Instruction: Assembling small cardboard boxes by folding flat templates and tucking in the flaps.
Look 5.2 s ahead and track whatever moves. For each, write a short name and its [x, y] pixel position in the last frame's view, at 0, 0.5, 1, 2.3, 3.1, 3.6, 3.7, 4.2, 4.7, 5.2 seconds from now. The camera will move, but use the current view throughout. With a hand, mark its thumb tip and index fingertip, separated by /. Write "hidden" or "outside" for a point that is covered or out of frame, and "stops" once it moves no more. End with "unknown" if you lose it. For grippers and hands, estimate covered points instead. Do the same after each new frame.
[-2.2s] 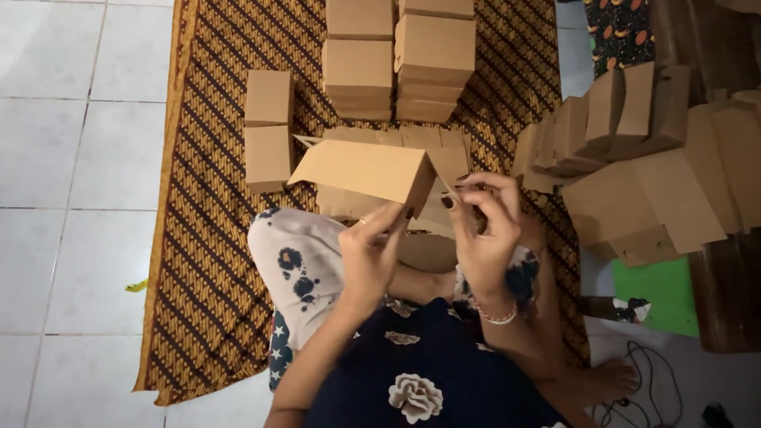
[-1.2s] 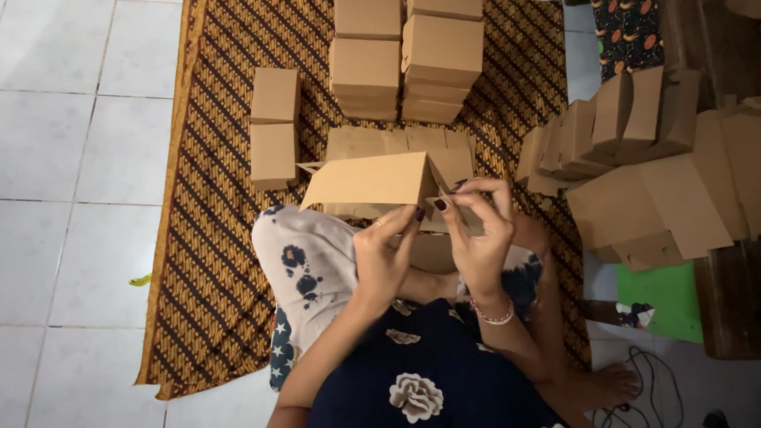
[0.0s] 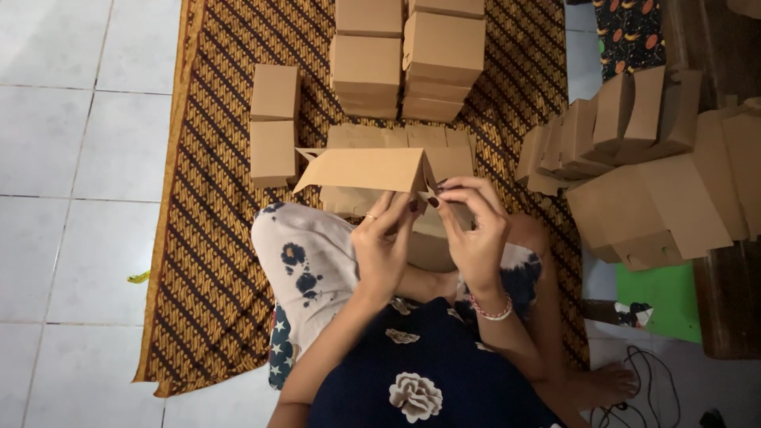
brown cardboard box template: [371, 171] [375, 170] [378, 173] [406, 193] [393, 212] [389, 204] [387, 205] [384, 201] [382, 199] [382, 195]
left hand: [415, 212]/[412, 189] [418, 212]/[411, 186] [423, 213]/[422, 184] [458, 260]/[445, 250] [455, 232]/[461, 234] [444, 209]/[454, 203] [441, 203]/[451, 206] [441, 199]/[456, 201] [441, 199]/[453, 202] [448, 204]/[454, 201]
right hand: [435, 194]/[437, 197] [426, 197]/[427, 198] [443, 188]/[443, 191] [454, 265]/[462, 233] [467, 186]/[457, 190] [467, 181]/[463, 182] [469, 181]/[464, 181] [468, 186]/[462, 188] stops

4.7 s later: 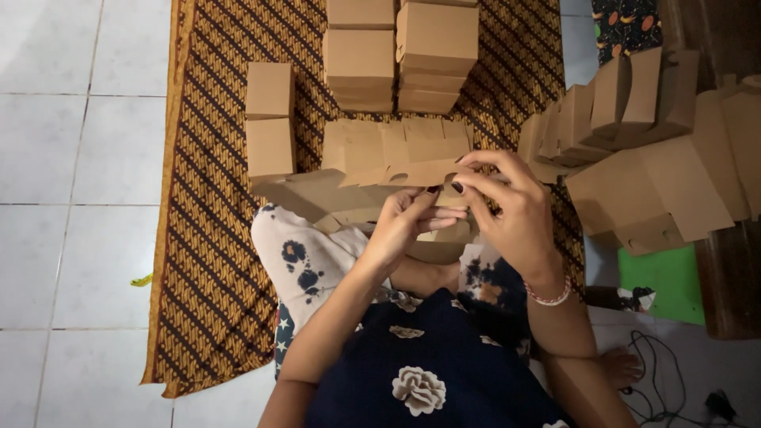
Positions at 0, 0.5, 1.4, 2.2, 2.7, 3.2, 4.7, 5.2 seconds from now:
brown cardboard box template: [375, 194] [374, 190] [376, 188] [386, 193] [388, 197] [411, 209] [387, 205] [387, 205]
left hand: [434, 192]/[447, 194] [441, 196]/[448, 193] [430, 193]/[447, 199] [446, 203]/[456, 216] [446, 220]/[437, 218] [366, 171]/[412, 195] [392, 202]/[413, 185] [403, 215]/[413, 193]
right hand: [464, 178]/[456, 181] [461, 181]/[452, 178] [462, 188]/[457, 186] [442, 202]/[431, 190] [435, 203]/[430, 193] [463, 181]/[453, 181] [447, 169]/[444, 168] [443, 171]/[439, 171]

